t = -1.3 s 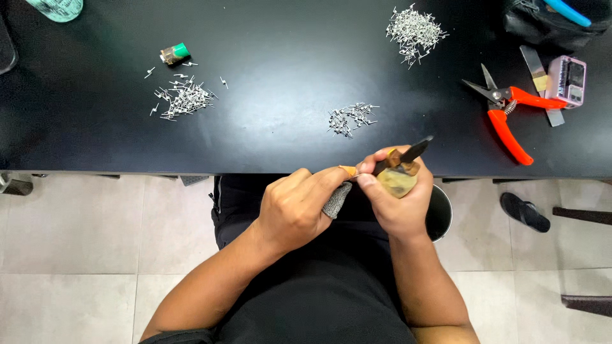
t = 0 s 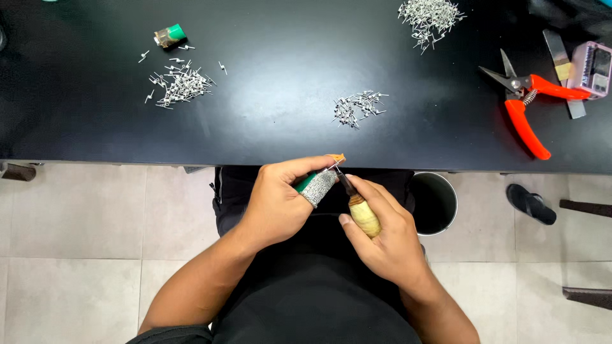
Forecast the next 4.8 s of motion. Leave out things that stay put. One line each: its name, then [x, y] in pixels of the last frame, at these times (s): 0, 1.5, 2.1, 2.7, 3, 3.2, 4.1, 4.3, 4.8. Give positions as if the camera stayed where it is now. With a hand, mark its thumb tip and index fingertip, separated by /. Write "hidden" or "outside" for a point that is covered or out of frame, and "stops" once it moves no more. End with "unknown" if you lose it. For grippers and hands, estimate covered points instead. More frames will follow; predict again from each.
scraper with yellow taped handle: [359, 205] [361, 204] [362, 205] [356, 212] [357, 210] [358, 212] [431, 169] [418, 111] [387, 83]
green-handled pin holder: [306, 183] hidden [308, 176] [305, 175] [305, 180] [305, 182] [254, 144] [165, 106] [236, 139]
small silver metal pin: [337, 165] [342, 163] [343, 165] [340, 166] [343, 168] [345, 171] [290, 130] [194, 86] hidden
left hand: [330, 182]/[342, 159] [328, 174]/[339, 162] [332, 177]/[347, 172] [330, 176]/[342, 165] [314, 183]/[339, 164] [335, 184]/[346, 171] [278, 138]/[287, 129] [186, 102]/[192, 74] [265, 127]/[263, 102]
right hand: [346, 215]/[348, 177] [348, 213]/[351, 178] [348, 219]/[350, 179] [344, 225]/[347, 185] [346, 223]/[351, 186] [347, 222]/[352, 186] [396, 179]/[416, 139] [399, 125]/[406, 105] [387, 99]/[386, 82]

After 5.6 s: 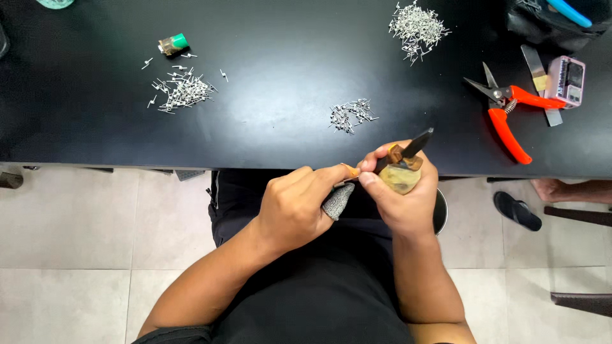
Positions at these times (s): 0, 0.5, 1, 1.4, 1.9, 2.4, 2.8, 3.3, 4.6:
scraper with yellow taped handle: [404, 164] [363, 193] [352, 210] [352, 208] [352, 209] [353, 210] [355, 207] [358, 206] [361, 210]
green-handled pin holder: [277, 168] [300, 182] [302, 188] [301, 187] [301, 186] [300, 186] [301, 184] [301, 183] [301, 195]
small silver metal pin: [357, 178] [329, 164] [331, 172] [334, 165] [331, 171] [332, 172] [333, 169] [330, 164] [328, 177]
left hand: [336, 175]/[352, 173] [323, 176]/[331, 161] [327, 186]/[333, 166] [312, 172]/[333, 162] [311, 177]/[326, 169] [320, 181]/[333, 171] [302, 192]/[333, 172] [315, 174]/[325, 162] [306, 181]/[334, 168]
right hand: [359, 173]/[378, 154] [349, 208]/[362, 164] [339, 220]/[342, 184] [340, 219]/[342, 185] [340, 220]/[342, 186] [341, 221]/[343, 185] [342, 221]/[343, 184] [345, 220]/[346, 182] [350, 223]/[353, 185]

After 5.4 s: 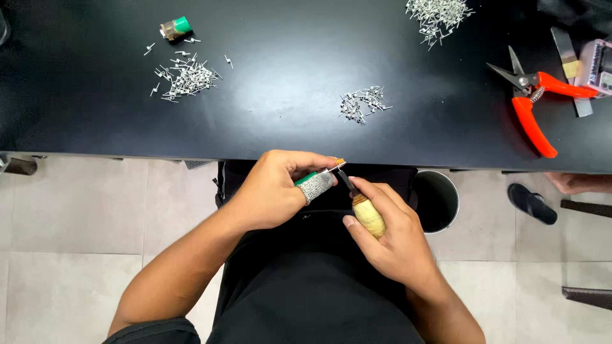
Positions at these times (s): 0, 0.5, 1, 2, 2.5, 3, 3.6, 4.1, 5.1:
scraper with yellow taped handle: [362, 204] [363, 209] [361, 208] [357, 215] [375, 215] [388, 243] [465, 147] [388, 102] [416, 178]
green-handled pin holder: [306, 179] [302, 183] [304, 189] [312, 208] hidden hidden [218, 158] [195, 126] [270, 163]
small silver metal pin: [339, 166] [340, 167] [340, 174] [327, 180] [323, 211] [317, 262] hidden hidden hidden
left hand: [334, 183]/[343, 164] [332, 179]/[342, 172] [333, 188]/[341, 176] [322, 182]/[328, 179] [313, 208]/[318, 197] [309, 269]/[307, 268] [231, 148]/[232, 136] [218, 103]/[201, 77] [340, 191]/[365, 189]
right hand: [348, 218]/[351, 179] [351, 222]/[352, 186] [347, 222]/[348, 187] [345, 226]/[344, 189] [369, 216]/[359, 192] [374, 236]/[354, 242] [418, 151]/[452, 115] [387, 114]/[387, 99] [369, 189]/[388, 173]

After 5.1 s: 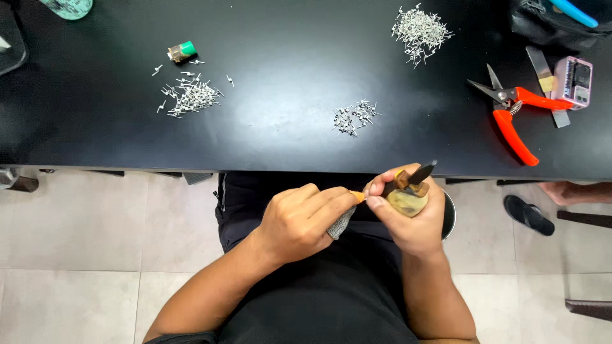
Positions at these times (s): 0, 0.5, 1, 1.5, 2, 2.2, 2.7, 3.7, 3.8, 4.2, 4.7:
scraper with yellow taped handle: [409, 186] [369, 196] [355, 211] [354, 210] [357, 212] [353, 207] [358, 207] [355, 209] [357, 210] stops
green-handled pin holder: [271, 173] [305, 190] [303, 192] hidden hidden hidden [304, 186] [303, 188] [299, 185] [304, 189] [303, 192]
small silver metal pin: [366, 199] [332, 171] [333, 174] [334, 166] [339, 172] [337, 169] [339, 170] [335, 174] [329, 170] [335, 172] [330, 176]
left hand: [337, 199]/[360, 196] [330, 183]/[338, 168] [330, 189]/[337, 169] [291, 182]/[327, 162] [320, 177]/[335, 168] [324, 175]/[339, 167] [329, 177]/[339, 169] [323, 184]/[329, 171] [321, 183]/[327, 170] [318, 182]/[329, 171] [319, 189]/[325, 169]
right hand: [365, 198]/[382, 182] [350, 215]/[367, 167] [342, 221]/[343, 186] [343, 221]/[346, 185] [342, 218]/[348, 186] [340, 216]/[346, 184] [344, 213]/[349, 181] [343, 223]/[342, 188] stops

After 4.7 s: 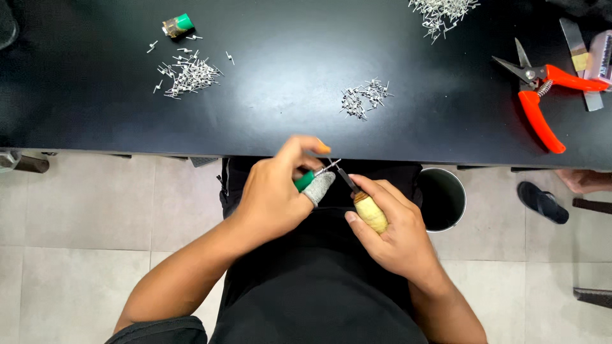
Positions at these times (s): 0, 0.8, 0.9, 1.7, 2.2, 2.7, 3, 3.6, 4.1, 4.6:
green-handled pin holder: [305, 181] [306, 192] [304, 193] [309, 180] [307, 175] [308, 176] [308, 180] hidden hidden [307, 190]
left hand: [322, 177]/[328, 156] [306, 180]/[339, 166] [309, 180]/[336, 178] [332, 176]/[342, 162] [328, 177]/[342, 165] [333, 177]/[339, 161] [332, 179]/[340, 162] [322, 172]/[341, 168] [323, 173]/[339, 173] [325, 182]/[322, 163]
right hand: [350, 213]/[352, 176] [356, 218]/[359, 180] [357, 217]/[359, 180] [349, 215]/[353, 176] [350, 219]/[352, 181] [346, 226]/[346, 187] [350, 218]/[350, 180] stops

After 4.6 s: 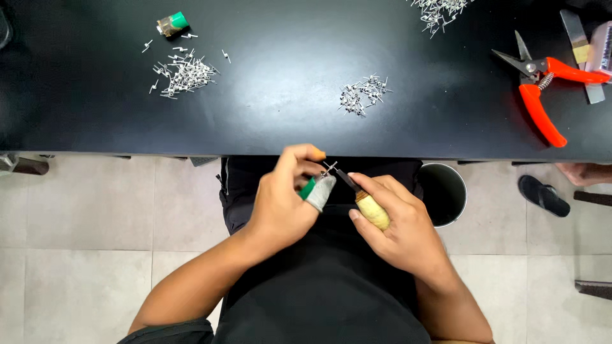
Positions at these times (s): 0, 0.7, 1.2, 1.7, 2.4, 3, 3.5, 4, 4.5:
scraper with yellow taped handle: [365, 201] [371, 200] [400, 228] [392, 191] [375, 187] [408, 217] [394, 232] [445, 166] [393, 79]
green-handled pin holder: [308, 188] [311, 202] [314, 216] hidden hidden hidden [311, 212] [234, 143] [177, 92]
small silver metal pin: [331, 167] [331, 205] [331, 245] hidden hidden hidden [328, 243] hidden hidden
left hand: [326, 180]/[323, 160] [327, 178]/[328, 170] [328, 244]/[322, 250] [335, 148]/[337, 148] [338, 150]/[339, 150] [327, 245]/[327, 237] [323, 249]/[315, 249] [267, 147]/[279, 157] [196, 77]/[181, 50]
right hand: [353, 214]/[351, 176] [369, 203]/[359, 175] [387, 218]/[365, 224] [381, 201]/[372, 161] [369, 196]/[361, 155] [390, 220]/[377, 213] [384, 226]/[364, 228] [420, 148]/[427, 130] [389, 98]/[391, 73]

